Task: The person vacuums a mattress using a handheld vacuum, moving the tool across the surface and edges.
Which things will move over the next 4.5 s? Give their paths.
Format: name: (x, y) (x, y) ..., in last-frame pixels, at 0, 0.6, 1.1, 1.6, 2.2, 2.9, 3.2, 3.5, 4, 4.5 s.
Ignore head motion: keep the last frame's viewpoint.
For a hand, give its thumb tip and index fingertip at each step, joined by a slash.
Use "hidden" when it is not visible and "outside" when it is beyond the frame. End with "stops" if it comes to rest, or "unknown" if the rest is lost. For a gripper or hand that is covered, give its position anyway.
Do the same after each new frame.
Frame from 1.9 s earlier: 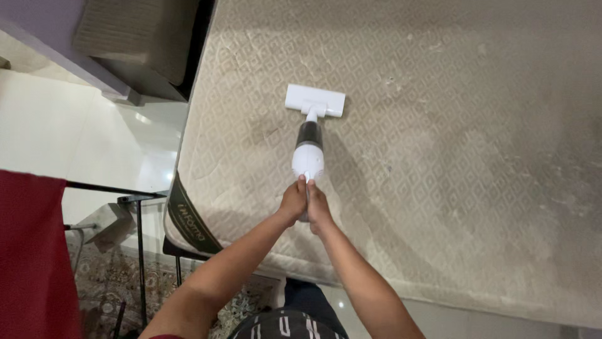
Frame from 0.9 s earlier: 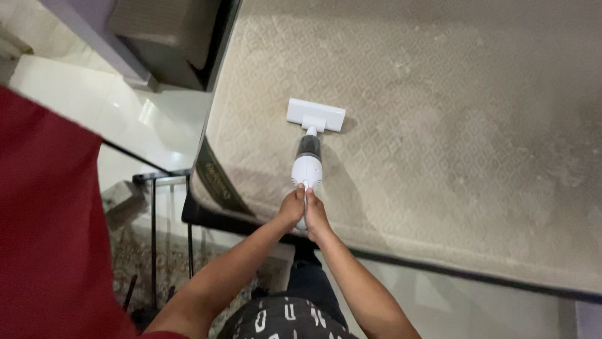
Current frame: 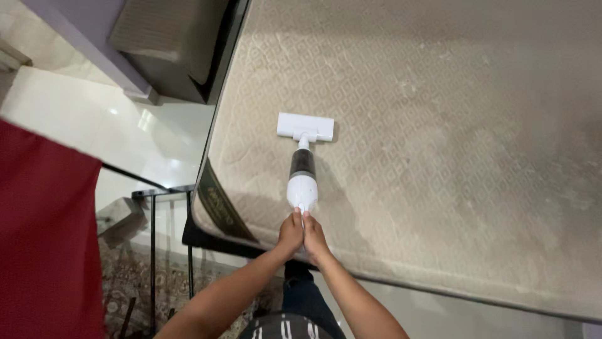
white handheld vacuum: (303, 175) (300, 73) (285, 79) (267, 94) (272, 169) (278, 198) (268, 147) (255, 117) (272, 171) (290, 225)
left hand: (297, 209)/(303, 217) (295, 102)/(303, 115) (283, 117)/(292, 130) (268, 127)/(280, 135) (276, 199)/(286, 201) (285, 232)/(295, 232) (275, 178)/(285, 181) (264, 142)/(275, 148) (285, 200)/(293, 199) (307, 253)/(314, 250)
right hand: (307, 212)/(297, 215) (308, 104)/(297, 113) (297, 117)/(287, 123) (279, 125)/(272, 133) (287, 200)/(279, 206) (296, 233)/(285, 239) (286, 177)/(278, 185) (275, 140)/(270, 150) (296, 199)/(288, 207) (319, 253)/(309, 258)

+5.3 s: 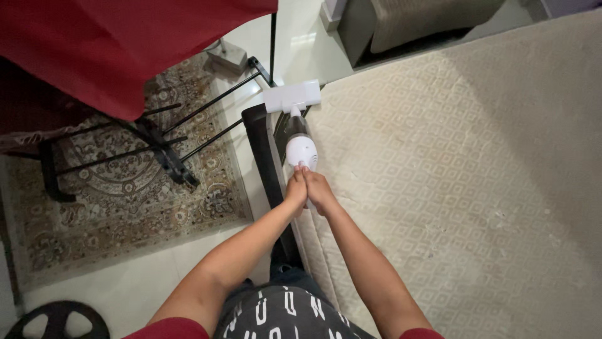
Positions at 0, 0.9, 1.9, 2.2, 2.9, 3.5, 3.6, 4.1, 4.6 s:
white handheld vacuum: (299, 137) (292, 223) (294, 151) (294, 139) (319, 255) (338, 330) (338, 333) (326, 328) (300, 268)
left hand: (298, 165)/(309, 174) (290, 255)/(303, 261) (294, 184)/(305, 194) (294, 169)/(305, 177) (320, 292)/(331, 297) outside outside outside (297, 296)/(312, 308)
right hand: (306, 168)/(296, 179) (300, 260)/(288, 270) (304, 189)/(298, 198) (304, 174)/(295, 182) (331, 297)/(319, 302) outside outside outside (308, 306)/(296, 317)

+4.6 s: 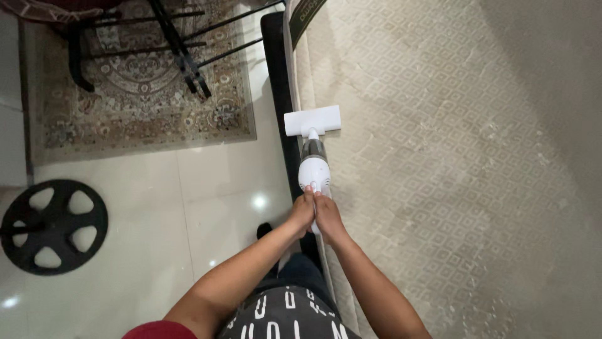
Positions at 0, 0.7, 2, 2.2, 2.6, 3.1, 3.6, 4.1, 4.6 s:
white handheld vacuum: (313, 160) (306, 94) (312, 25) (325, 25) (357, 12) (320, 21) (271, 56) (320, 30) (365, 10)
left hand: (308, 186)/(321, 203) (300, 118)/(312, 137) (296, 35)/(293, 62) (309, 35)/(305, 59) (340, 19)/(333, 41) (299, 29)/(295, 53) (249, 69)/(244, 89) (295, 45)/(291, 65) (341, 20)/(335, 41)
right hand: (319, 192)/(307, 204) (311, 121)/(300, 135) (297, 47)/(286, 48) (308, 42)/(296, 41) (339, 28)/(327, 27) (298, 40)/(289, 42) (245, 70)/(233, 69) (296, 49)/(287, 49) (341, 32)/(330, 34)

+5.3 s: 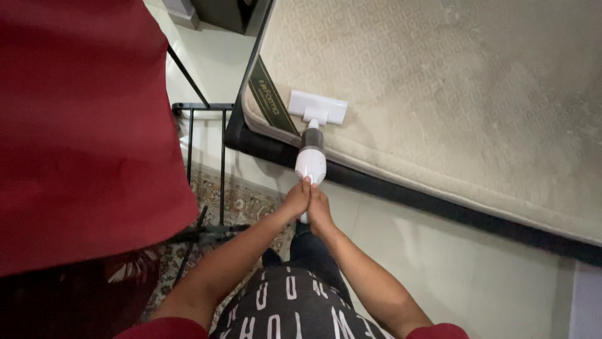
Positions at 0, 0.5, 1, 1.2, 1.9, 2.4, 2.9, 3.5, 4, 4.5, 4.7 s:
white handheld vacuum: (311, 151) (312, 170) (327, 97) (331, 71) (334, 127) (320, 182) (325, 179) (347, 114) (357, 79) (352, 131) (347, 156)
left hand: (308, 178)/(311, 187) (306, 198)/(310, 209) (326, 123)/(327, 136) (332, 92)/(336, 108) (331, 154)/(333, 164) (315, 203)/(319, 209) (321, 204)/(322, 215) (339, 142)/(338, 153) (351, 102)/(351, 117) (341, 158)/(341, 172) (338, 180)/(338, 192)
right hand: (315, 185)/(301, 190) (315, 206)/(301, 212) (334, 129)/(321, 137) (340, 102)/(327, 111) (339, 158)/(325, 164) (321, 212)/(307, 214) (328, 211)/(312, 213) (348, 144)/(333, 149) (358, 108)/(343, 113) (351, 161)/(336, 164) (344, 187)/(329, 187)

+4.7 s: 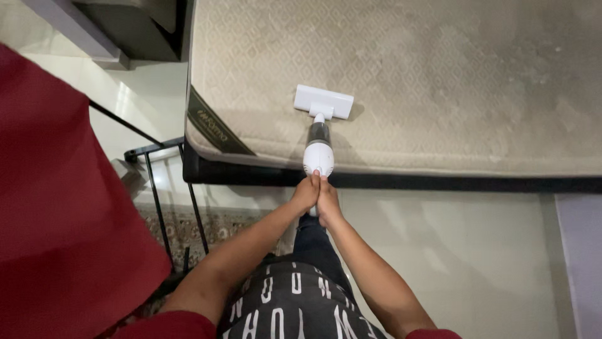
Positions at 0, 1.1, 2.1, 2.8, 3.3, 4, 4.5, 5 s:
white handheld vacuum: (319, 144) (328, 148) (341, 80) (334, 172) (332, 183) (342, 104) (347, 67) (344, 139)
left hand: (317, 171)/(321, 183) (324, 176)/(326, 186) (342, 107)/(344, 121) (332, 199)/(334, 209) (332, 209)/(334, 222) (343, 134)/(344, 145) (348, 95)/(349, 109) (344, 167)/(346, 177)
right hand: (324, 176)/(310, 180) (332, 178)/(317, 185) (351, 107)/(335, 118) (341, 204)/(325, 208) (341, 213)/(328, 218) (351, 135)/(336, 143) (358, 93)/(342, 104) (353, 169)/(339, 177)

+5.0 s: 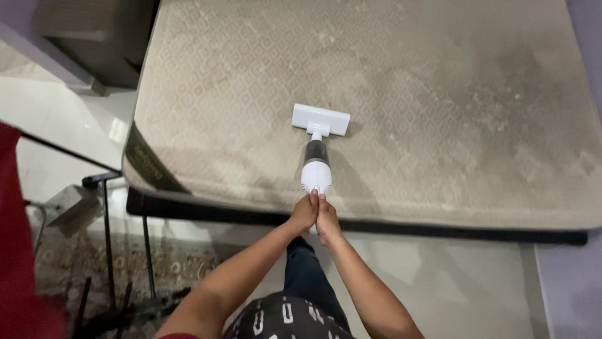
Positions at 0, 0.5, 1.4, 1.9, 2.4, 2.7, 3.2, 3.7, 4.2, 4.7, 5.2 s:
white handheld vacuum: (316, 163) (306, 222) (322, 170) (333, 94) (333, 133) (327, 177) (313, 239) (316, 232) (335, 151) (341, 90) (342, 151)
left hand: (315, 191)/(318, 201) (305, 250)/(310, 265) (320, 200)/(323, 211) (331, 120)/(332, 133) (333, 158)/(334, 171) (327, 204)/(329, 213) (311, 266)/(317, 275) (313, 258)/(319, 266) (333, 181)/(333, 191) (340, 117)/(339, 130) (342, 181)/(344, 191)
right hand: (322, 194)/(310, 201) (312, 256)/(300, 258) (327, 204)/(314, 209) (339, 121)/(326, 130) (341, 161)/(326, 170) (334, 209)/(321, 213) (318, 272)/(304, 273) (322, 265)/(307, 267) (341, 183)/(328, 190) (351, 117)/(337, 126) (352, 182)/(338, 188)

